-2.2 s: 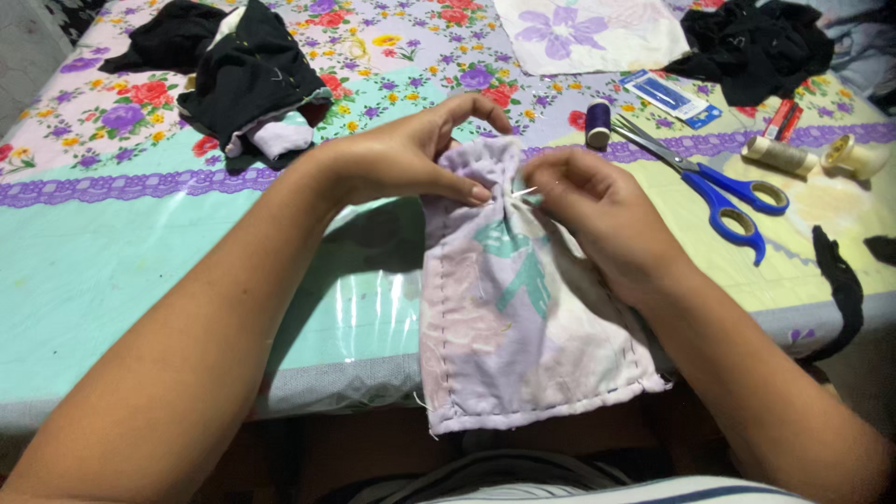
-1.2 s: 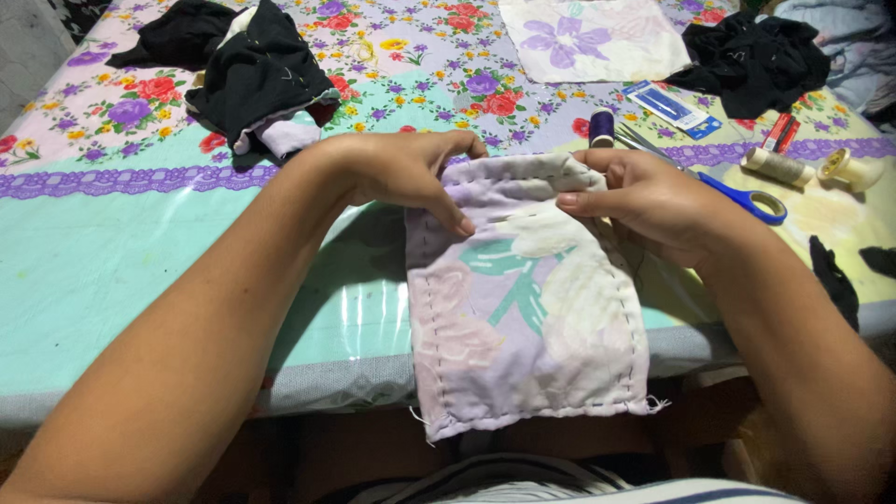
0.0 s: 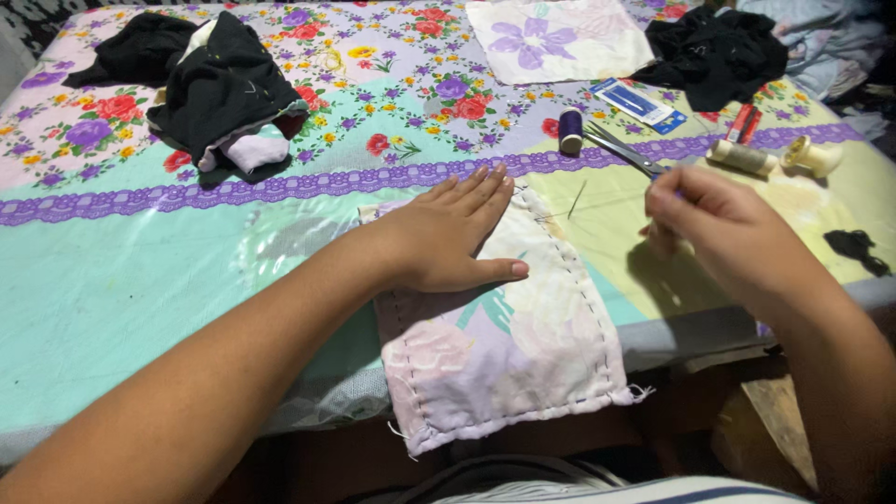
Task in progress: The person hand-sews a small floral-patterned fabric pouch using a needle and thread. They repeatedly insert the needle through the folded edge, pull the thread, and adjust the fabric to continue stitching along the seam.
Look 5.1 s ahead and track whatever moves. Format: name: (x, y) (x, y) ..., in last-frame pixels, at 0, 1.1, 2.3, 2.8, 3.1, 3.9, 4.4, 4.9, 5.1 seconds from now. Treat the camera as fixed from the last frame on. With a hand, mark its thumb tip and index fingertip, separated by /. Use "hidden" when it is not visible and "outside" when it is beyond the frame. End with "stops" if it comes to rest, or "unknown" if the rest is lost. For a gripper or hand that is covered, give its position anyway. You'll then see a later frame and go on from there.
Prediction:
floral fabric pouch: (496, 316) (494, 295) (479, 299) (485, 305) (485, 306) (485, 306) (484, 301) stops
sewing needle with dark thread: (577, 199) (596, 135) (550, 158) (531, 215) (527, 214) (520, 232) (521, 220) (529, 220) (531, 218)
left hand: (520, 272)/(503, 181) (465, 153)/(458, 145) (485, 209)/(483, 194) (501, 228)/(497, 162) (502, 227)/(497, 160) (506, 231)/(493, 168) (507, 221)/(499, 160) (506, 233)/(516, 163) (509, 232)/(520, 165)
right hand: (645, 203)/(633, 223) (624, 161)/(616, 146) (559, 165)/(554, 170) (557, 206)/(549, 213) (548, 204)/(543, 213) (531, 235)/(533, 224) (531, 223)/(533, 216) (541, 216)/(536, 216) (545, 215)/(537, 213)

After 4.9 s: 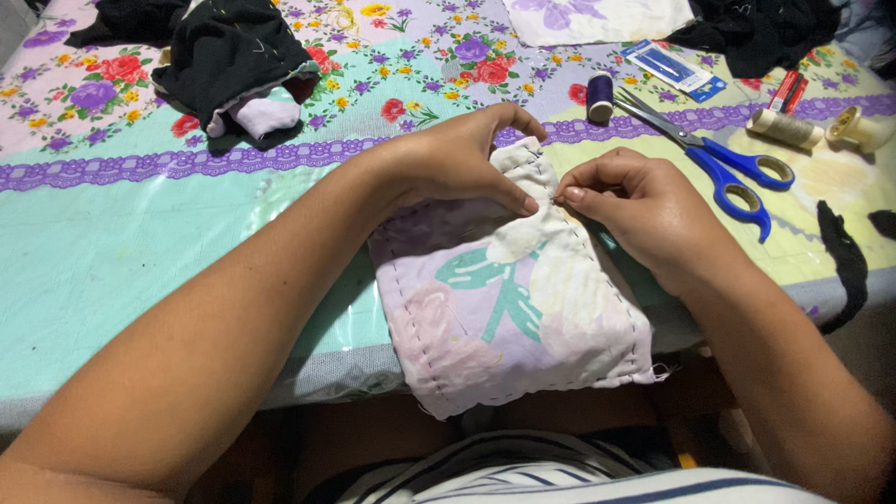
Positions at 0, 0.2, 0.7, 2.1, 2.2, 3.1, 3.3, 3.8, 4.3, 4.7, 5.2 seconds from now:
floral fabric pouch: (504, 283) (504, 281) (509, 280) (516, 284) (512, 284) (518, 278) (514, 263) (511, 259) (509, 258) (509, 276) (509, 276)
sewing needle with dark thread: (554, 200) (556, 199) (566, 196) (539, 216) (534, 216) (506, 183) (446, 173) (346, 165) (245, 157) (415, 166) (487, 156)
left hand: (528, 214)/(541, 137) (532, 214)/(546, 139) (545, 216)/(575, 109) (534, 204)/(558, 100) (529, 201)/(550, 100) (496, 172)/(487, 175) (428, 186)/(428, 175) (238, 121)/(256, 116) (246, 158)/(242, 176) (409, 175)/(402, 168) (483, 167)/(488, 144)
right hand: (567, 197)/(561, 196) (572, 196)/(562, 193) (583, 191)/(570, 189) (572, 182)/(550, 185) (558, 185)/(554, 197) (517, 170)/(517, 177) (538, 159)/(538, 168) (558, 146)/(547, 158) (551, 154)/(547, 163) (530, 180)/(513, 165) (574, 161)/(556, 169)

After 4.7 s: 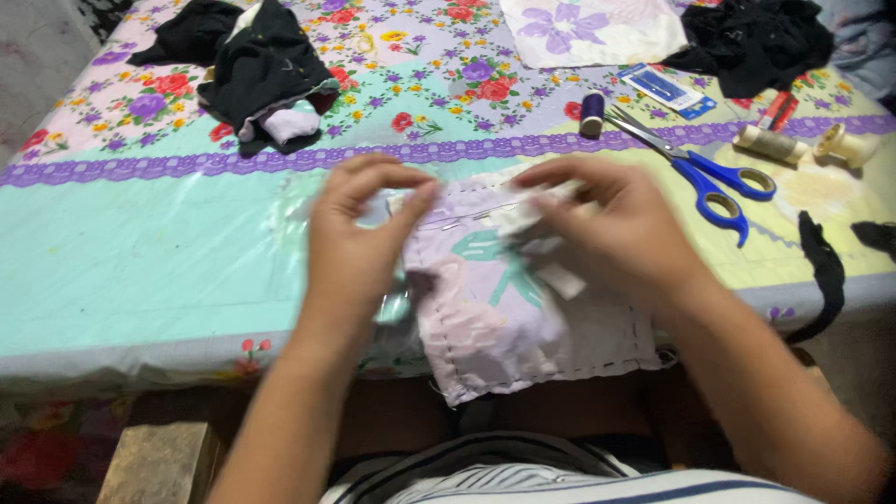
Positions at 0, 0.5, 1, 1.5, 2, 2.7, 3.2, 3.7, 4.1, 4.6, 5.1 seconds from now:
sewing needle with dark thread: (437, 188) (501, 180) (672, 148) (532, 209) (540, 218) (541, 225) (537, 218) (543, 212) (546, 216) (550, 204) (544, 208)
left hand: (431, 195)/(425, 190) (497, 190)/(503, 170) (484, 226)/(485, 218) (510, 207)/(481, 193) (517, 220)/(513, 168) (514, 225)/(511, 166) (514, 220)/(513, 157) (519, 218)/(519, 160) (533, 221)/(539, 164) (542, 208)/(544, 136) (538, 213)/(558, 123)
right hand: (542, 203)/(527, 190) (582, 187)/(566, 194) (688, 158)/(681, 154) (552, 207)/(547, 209) (572, 203)/(563, 209) (558, 220)/(556, 216) (550, 220)/(550, 212) (560, 208)/(552, 212) (567, 210)/(557, 212) (567, 209)/(557, 205) (567, 206)/(556, 205)

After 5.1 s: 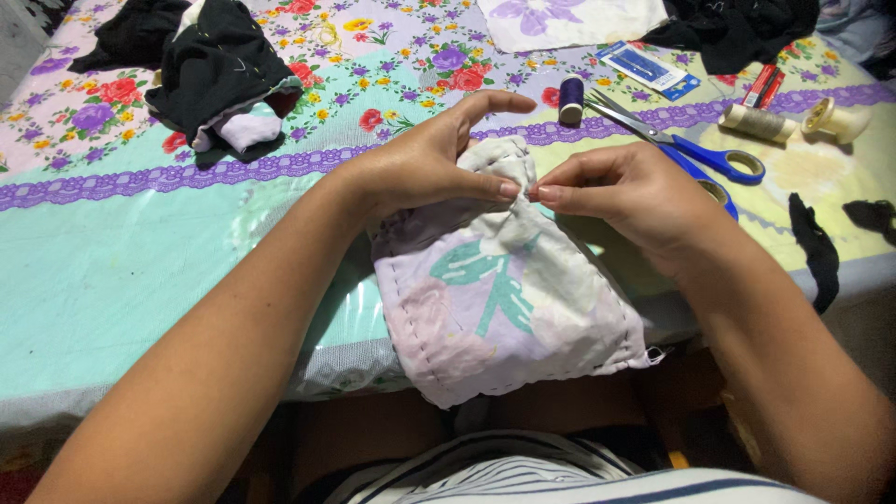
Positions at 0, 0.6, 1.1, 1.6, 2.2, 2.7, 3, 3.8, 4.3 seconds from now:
floral fabric pouch: (498, 276) (498, 270) (511, 271) (513, 263) (514, 260) (504, 302) (504, 302) (517, 291) (513, 295)
sewing needle with dark thread: (525, 195) (495, 198) (483, 191) (345, 154) (270, 182) (506, 187) (631, 129) (537, 196) (530, 212)
left hand: (518, 201)/(535, 103) (480, 136)/(471, 124) (461, 192)/(461, 192) (311, 149)/(323, 150) (273, 184)/(272, 196) (499, 197)/(495, 179) (447, 146)/(449, 118) (504, 192)/(493, 160) (506, 212)/(496, 144)
right hand: (549, 192)/(537, 191) (527, 169)/(524, 184) (536, 174)/(541, 193) (554, 170)/(550, 178) (548, 170)/(549, 178) (487, 220)/(460, 205) (645, 130)/(636, 126) (556, 201)/(548, 195) (549, 214)/(550, 205)

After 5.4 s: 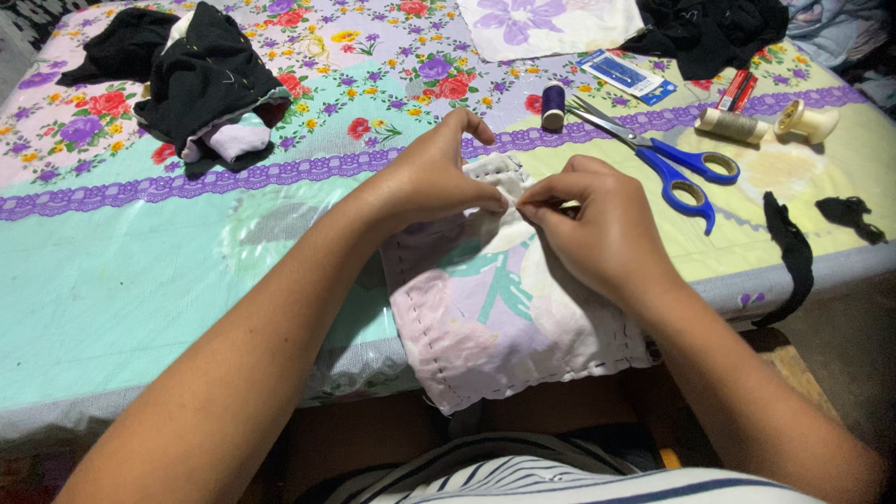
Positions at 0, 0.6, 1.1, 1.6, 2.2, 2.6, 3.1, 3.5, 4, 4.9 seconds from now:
floral fabric pouch: (504, 287) (503, 284) (511, 286) (520, 277) (516, 278) (514, 277) (493, 268) (503, 276) (522, 262) (522, 270)
sewing needle with dark thread: (512, 206) (520, 205) (528, 205) (529, 189) (543, 201) (514, 200) (487, 202) (487, 195) (352, 219) (301, 178)
left hand: (501, 206)/(488, 138) (498, 213)/(490, 143) (511, 214)/(505, 150) (517, 193)/(501, 130) (519, 206)/(516, 134) (511, 202)/(518, 113) (459, 92)/(459, 83) (474, 197)/(468, 197) (360, 221)/(354, 214) (282, 162)/(280, 176)
right hand: (526, 210)/(525, 198) (536, 202)/(529, 200) (549, 203)/(538, 204) (547, 195)/(537, 190) (563, 204)/(552, 201) (555, 164)/(535, 172) (523, 165)/(504, 173) (520, 171)/(511, 186) (560, 160)/(553, 172) (561, 156)/(567, 128)

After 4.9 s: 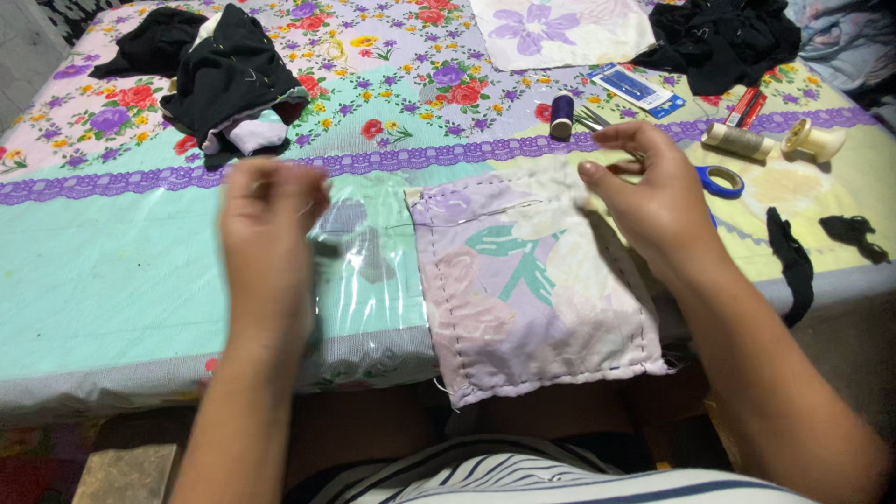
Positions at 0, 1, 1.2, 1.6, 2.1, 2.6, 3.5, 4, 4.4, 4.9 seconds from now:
floral fabric pouch: (532, 280) (533, 293) (534, 291) (533, 295) (532, 297) (530, 297) (538, 300) stops
sewing needle with dark thread: (322, 182) (666, 173) (599, 177) (545, 222) (545, 224) (542, 223) (547, 219) (548, 218) (553, 213) (551, 221)
left hand: (305, 166)/(302, 180) (513, 216)/(479, 186) (516, 210)/(491, 191) (520, 220)/(509, 173) (515, 221)/(504, 169) (516, 221)/(506, 167) (525, 224)/(519, 167) (525, 222)/(517, 168) (534, 217)/(527, 163) (540, 216)/(532, 161)
right hand: (574, 169)/(580, 143) (680, 173)/(668, 178) (628, 185)/(616, 180) (571, 214)/(559, 213) (572, 219)/(564, 212) (563, 221)/(558, 212) (569, 216)/(557, 219) (575, 215)/(561, 217) (580, 208)/(565, 210) (573, 224)/(561, 221)

